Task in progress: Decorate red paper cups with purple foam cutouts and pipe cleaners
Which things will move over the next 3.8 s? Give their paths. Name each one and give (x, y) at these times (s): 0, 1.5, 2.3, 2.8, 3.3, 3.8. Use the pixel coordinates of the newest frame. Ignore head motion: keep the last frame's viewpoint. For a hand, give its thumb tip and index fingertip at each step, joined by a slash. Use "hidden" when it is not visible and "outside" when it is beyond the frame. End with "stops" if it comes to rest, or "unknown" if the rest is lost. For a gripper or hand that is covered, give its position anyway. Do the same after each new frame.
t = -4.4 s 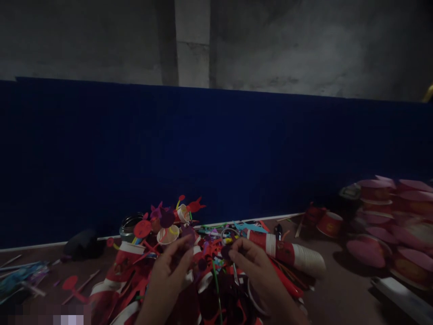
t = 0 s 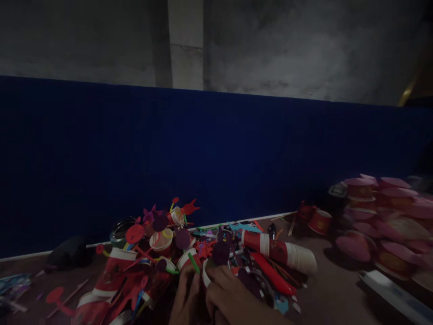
red paper cup with purple foam figure and green pipe cleaner: (214, 291) (214, 312) (216, 310) (215, 313) (210, 309) (205, 299)
right hand: (213, 305)/(207, 313) (215, 277)/(209, 279) (217, 279)/(209, 271) (219, 276)/(206, 275) (217, 276)/(205, 268) (217, 306)/(203, 303)

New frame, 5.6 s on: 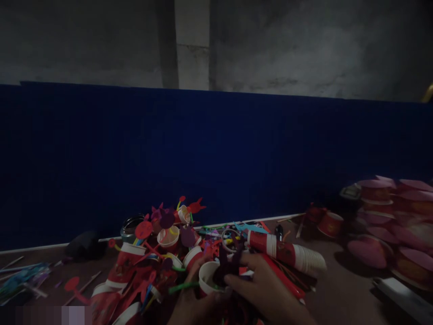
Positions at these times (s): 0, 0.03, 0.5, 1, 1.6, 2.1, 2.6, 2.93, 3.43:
red paper cup with purple foam figure and green pipe cleaner: (213, 287) (215, 287) (212, 282) (208, 273) (217, 290) (219, 307) (228, 308) (228, 310) (224, 309)
right hand: (228, 272)/(219, 263) (228, 270)/(220, 264) (233, 253)/(233, 233) (216, 308)/(210, 274) (222, 290)/(229, 302) (219, 284)/(214, 287) (222, 275)/(221, 283) (216, 275)/(213, 283) (218, 275)/(216, 282)

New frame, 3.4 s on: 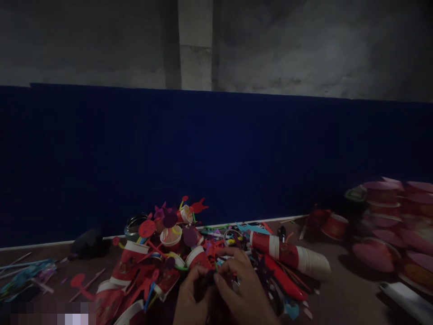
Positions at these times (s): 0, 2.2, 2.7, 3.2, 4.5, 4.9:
red paper cup with purple foam figure and green pipe cleaner: (227, 309) (233, 297) (231, 304) (218, 287) (209, 276) (214, 284)
left hand: (220, 283)/(212, 281) (204, 276)/(206, 287) (214, 281)/(219, 289) (203, 263)/(201, 274) (207, 266)/(198, 246) (217, 292)/(216, 260)
right hand: (221, 275)/(219, 282) (249, 309)/(241, 303) unknown

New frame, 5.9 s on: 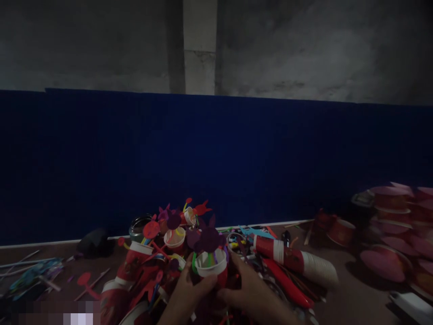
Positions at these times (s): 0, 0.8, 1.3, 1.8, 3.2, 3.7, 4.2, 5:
red paper cup with purple foam figure and green pipe cleaner: (212, 273) (176, 229) (174, 230) stops
plain red paper cup: (269, 247) (269, 247) (269, 247) (269, 247) (269, 247) (269, 247) (261, 247) (235, 233)
stack of nested red paper cups: (306, 265) (306, 265) (306, 265) (306, 265) (306, 265) (306, 265) (302, 259) (297, 257)
left hand: (212, 272)/(201, 248) (154, 243)/(148, 232) (165, 211)/(161, 203) (167, 206)/(165, 206) (169, 201)/(168, 202) (162, 203)/(150, 195) (243, 260)/(247, 235) (228, 244)/(232, 225)
right hand: (219, 292)/(214, 254) (174, 234)/(184, 210) (181, 217)/(186, 207) (182, 207)/(181, 203) (187, 207)/(185, 199) (236, 229)/(235, 216) (279, 258)/(265, 238) (276, 258)/(269, 235)

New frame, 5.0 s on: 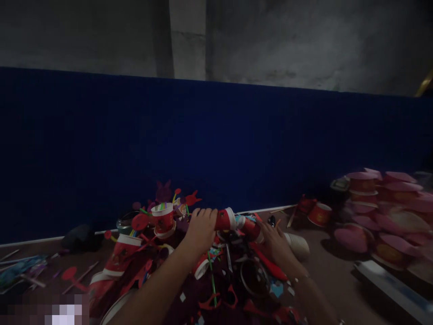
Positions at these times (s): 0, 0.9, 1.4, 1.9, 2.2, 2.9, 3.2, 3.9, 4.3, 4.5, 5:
plain red paper cup: (223, 219) (184, 275) (170, 276) (179, 268) (180, 268) (183, 271) (192, 280) (192, 281) (188, 280) stops
red paper cup with round purple foam cutout: (198, 262) (198, 262) (192, 253) (199, 240) (200, 245) (205, 238) stops
left hand: (215, 231)/(220, 213) (196, 288)/(178, 266) (183, 285)/(168, 267) (191, 281)/(172, 262) (190, 280)/(171, 261) (193, 283)/(176, 262) (199, 294)/(187, 261) (194, 281)/(188, 264) (188, 275)/(189, 267) (185, 271)/(190, 267) (187, 274)/(192, 266)
right hand: (261, 240)/(255, 220) (258, 239)/(260, 220) (196, 265)/(201, 241) (207, 250)/(206, 234) (215, 253)/(210, 248) (219, 277)/(206, 268) (199, 293)/(197, 259) (236, 265)/(230, 254) (238, 252)/(236, 230) (236, 252)/(234, 228) (228, 250)/(222, 248)

